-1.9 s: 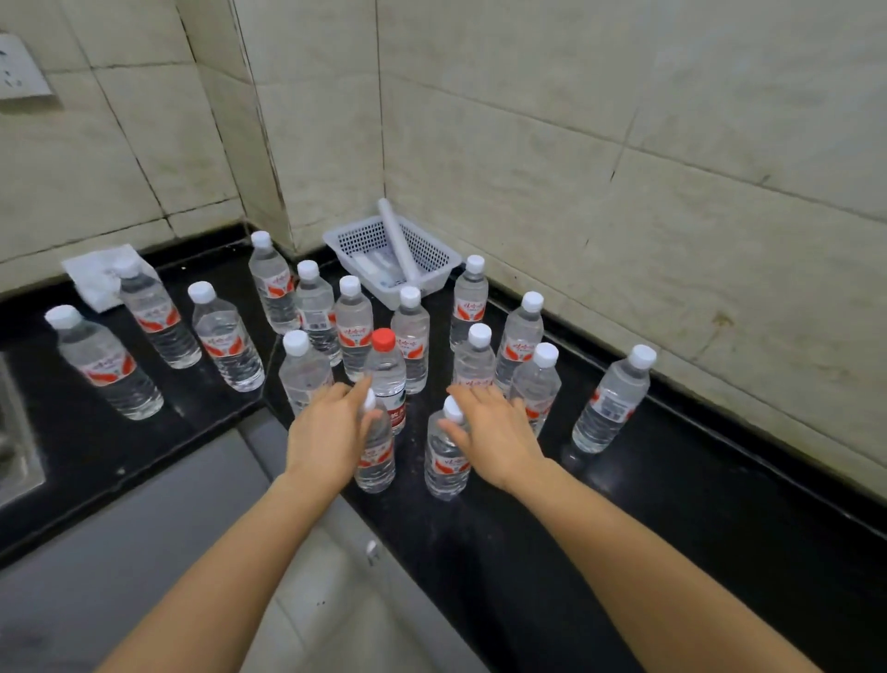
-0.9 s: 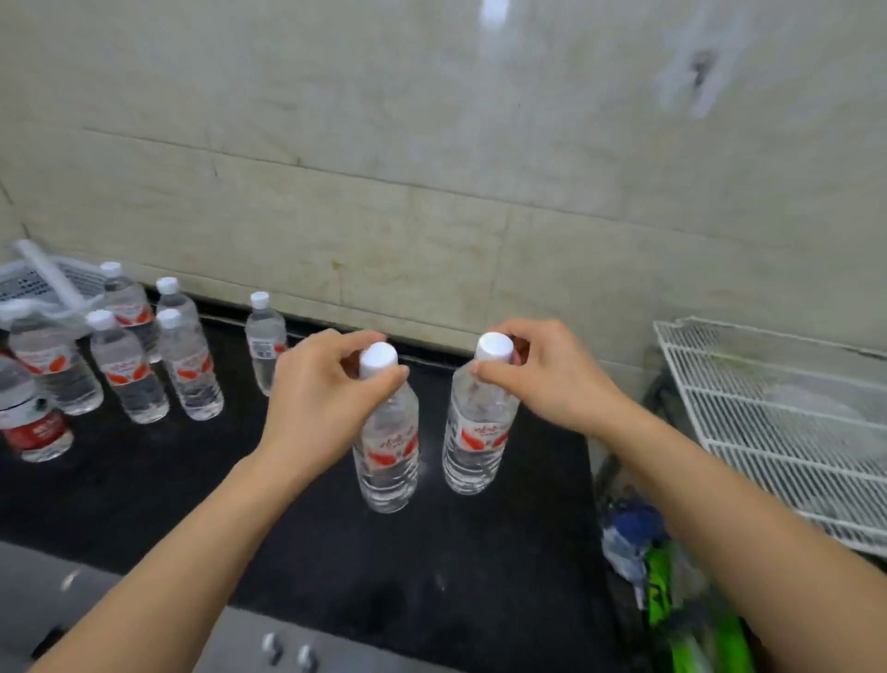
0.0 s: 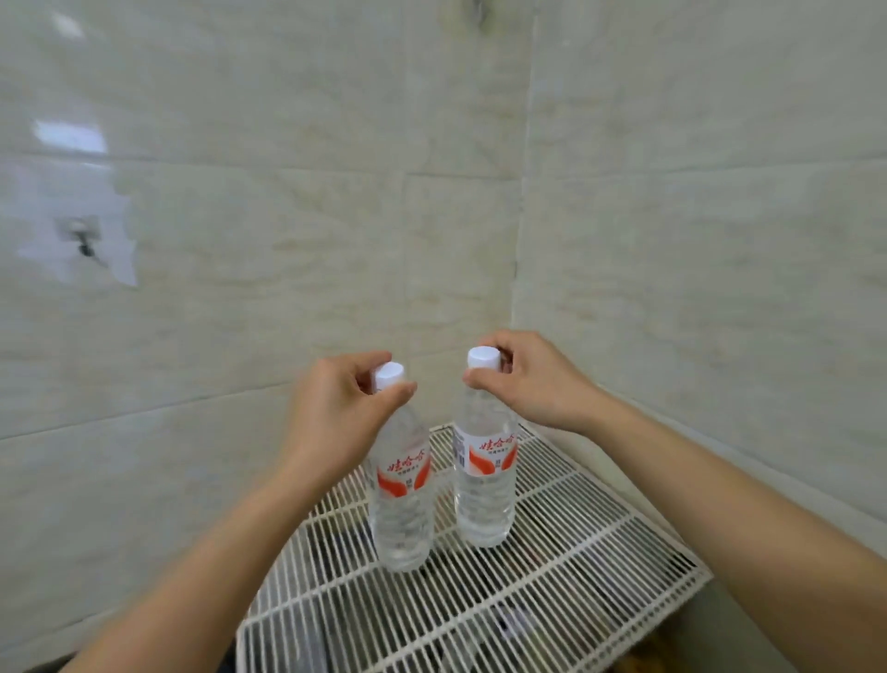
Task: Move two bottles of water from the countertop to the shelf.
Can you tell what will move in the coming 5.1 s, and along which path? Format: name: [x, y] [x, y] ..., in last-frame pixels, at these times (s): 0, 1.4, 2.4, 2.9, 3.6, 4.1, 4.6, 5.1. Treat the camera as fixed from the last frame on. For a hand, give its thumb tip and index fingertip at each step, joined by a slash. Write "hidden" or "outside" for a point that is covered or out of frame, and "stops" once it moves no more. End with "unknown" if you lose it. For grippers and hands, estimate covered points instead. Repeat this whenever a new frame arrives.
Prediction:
white-capped water bottle: [399, 475] [475, 390] stops
white-capped water bottle: [485, 452] [509, 379] stops
left hand: [413, 379]/[393, 358] [495, 329]/[474, 315] [351, 412]/[339, 400] outside unknown
right hand: [464, 374]/[473, 373] [504, 328]/[508, 327] [412, 396]/[412, 369] outside unknown

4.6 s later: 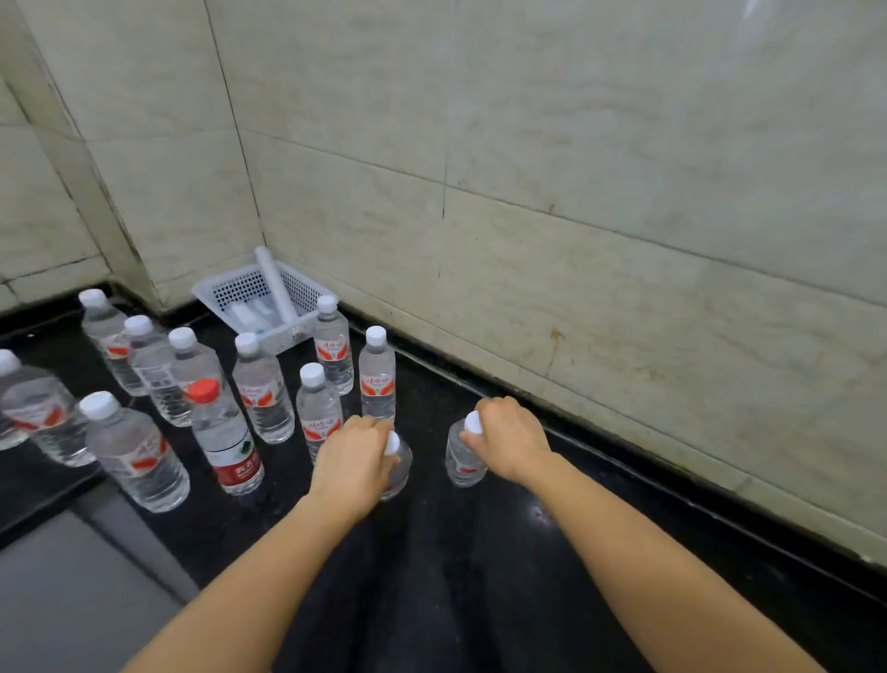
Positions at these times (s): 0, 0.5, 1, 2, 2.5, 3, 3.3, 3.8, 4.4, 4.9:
white-capped water bottle: [392, 465] outside hidden hidden outside outside outside hidden hidden hidden
white-capped water bottle: [466, 451] outside hidden hidden outside outside outside hidden hidden hidden
left hand: [397, 444]/[394, 423] outside unknown
right hand: [464, 425]/[480, 419] outside unknown

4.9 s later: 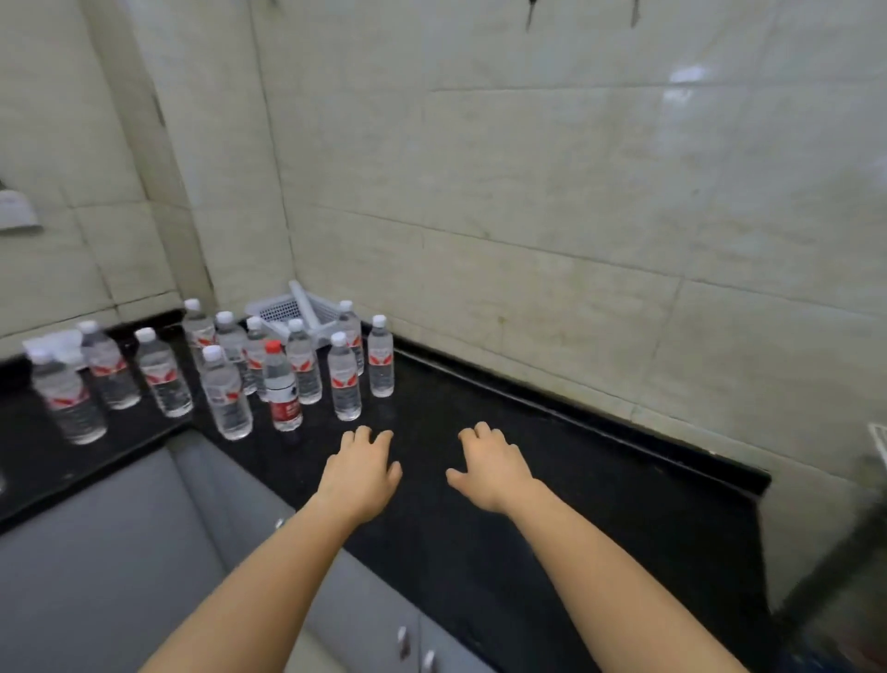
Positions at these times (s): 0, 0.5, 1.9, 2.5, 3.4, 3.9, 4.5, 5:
white-capped water bottle: [344, 377] [344, 377] [345, 388] [392, 487] outside outside outside outside
white-capped water bottle: [380, 357] [380, 357] [378, 379] [455, 485] outside outside outside outside
left hand: [398, 459]/[387, 427] [293, 406]/[288, 388] [342, 363]/[336, 363] [392, 449]/[381, 450] outside outside outside outside
right hand: [447, 467]/[463, 435] [338, 413]/[352, 390] [375, 357]/[383, 350] [447, 443]/[455, 438] outside outside outside outside

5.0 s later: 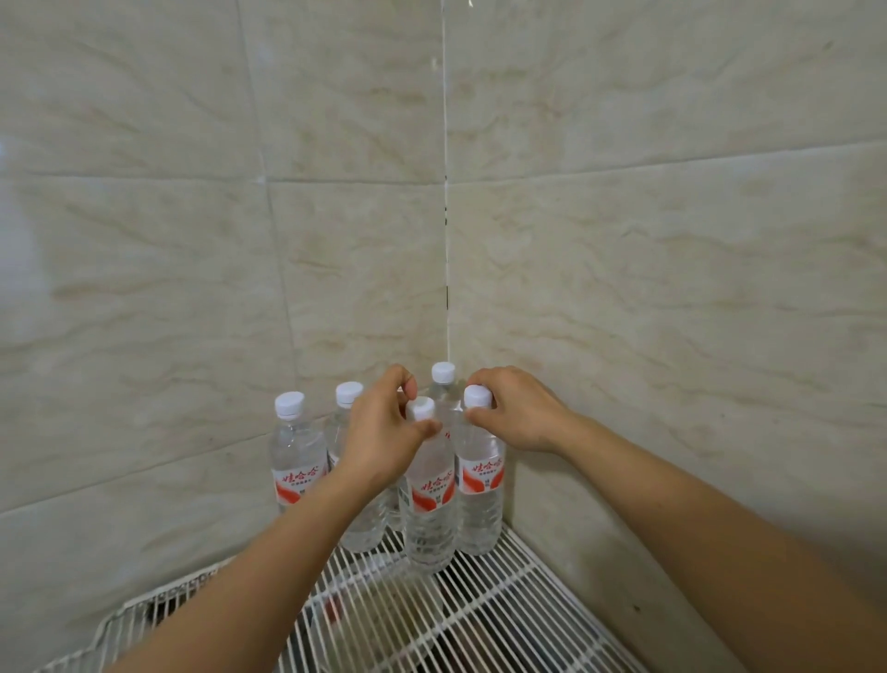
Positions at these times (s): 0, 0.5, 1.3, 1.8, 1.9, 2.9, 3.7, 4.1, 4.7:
white-capped water bottle: [428, 486] [431, 487] [429, 504] stops
left hand: [440, 420]/[413, 402] [450, 422]/[430, 404] [313, 614]/[300, 574] unknown
right hand: [470, 410]/[480, 413] [471, 413]/[485, 415] [409, 559]/[419, 490] outside unknown

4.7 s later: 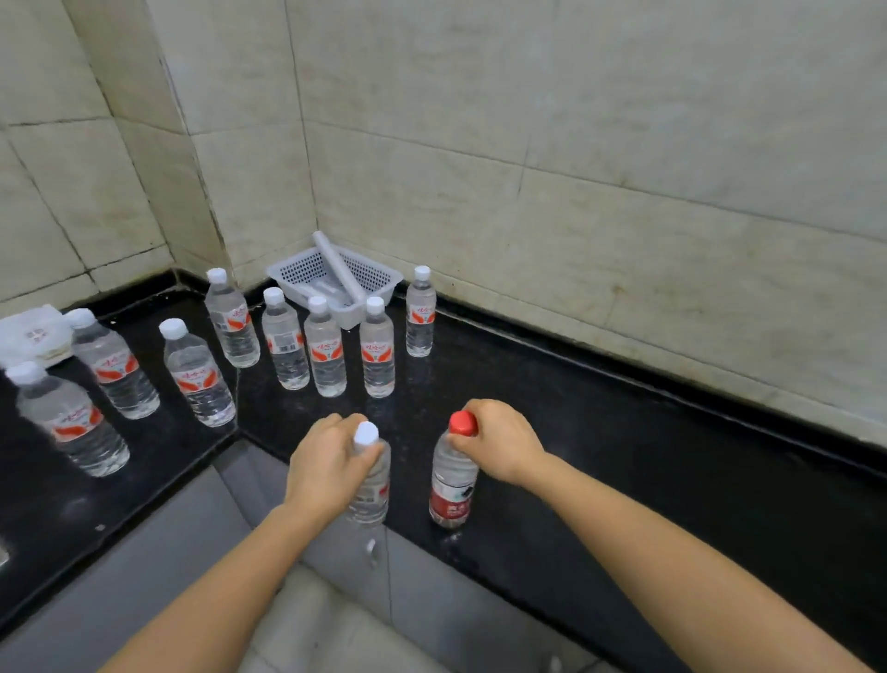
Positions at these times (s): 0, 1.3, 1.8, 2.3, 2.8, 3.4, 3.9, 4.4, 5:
white-capped water bottle: [367, 475] outside outside outside outside outside outside outside outside
red-capped water bottle: [453, 472] outside outside outside outside outside outside outside outside
left hand: [378, 436]/[368, 438] outside outside outside outside outside outside outside outside

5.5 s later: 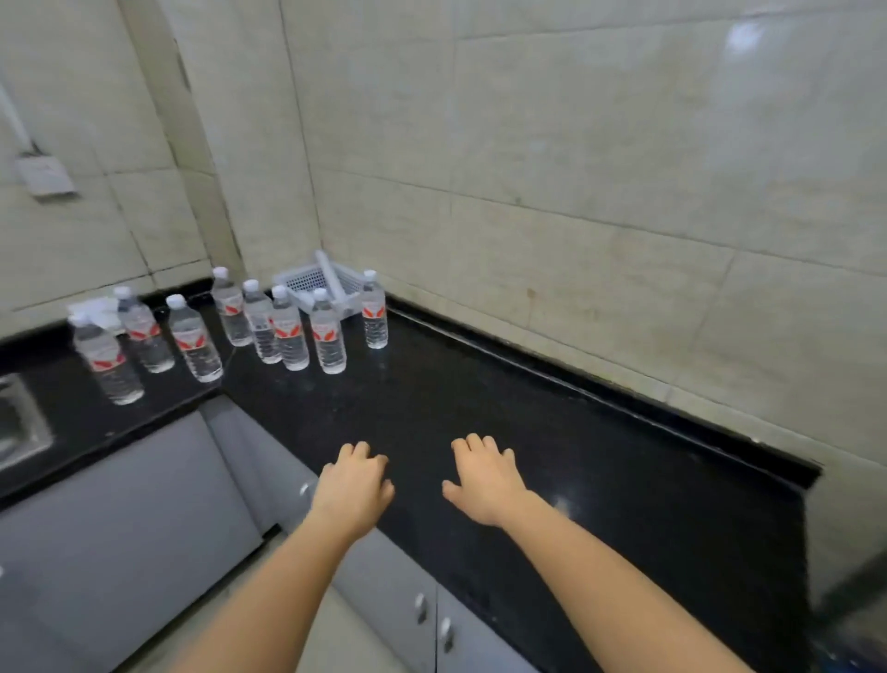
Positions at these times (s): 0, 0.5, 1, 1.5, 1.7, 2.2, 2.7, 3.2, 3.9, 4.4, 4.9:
white-capped water bottle: [327, 332] [327, 332] [327, 332] [327, 332] [328, 329] [330, 332] [364, 371] [508, 470] outside outside outside
white-capped water bottle: [374, 309] [374, 309] [374, 309] [374, 309] [372, 313] [376, 336] [416, 414] [580, 516] outside outside outside
left hand: [387, 472]/[382, 457] [329, 382]/[324, 373] [326, 309]/[321, 285] [322, 311]/[329, 291] [323, 298]/[330, 282] [327, 310]/[329, 303] [367, 342]/[365, 342] [533, 432]/[543, 408] outside outside unknown
right hand: [444, 476]/[456, 444] [361, 381]/[372, 365] [362, 323]/[374, 310] [363, 279]/[373, 266] [363, 281]/[373, 276] [365, 321]/[375, 319] [401, 369]/[407, 369] [575, 468]/[583, 464] outside unknown

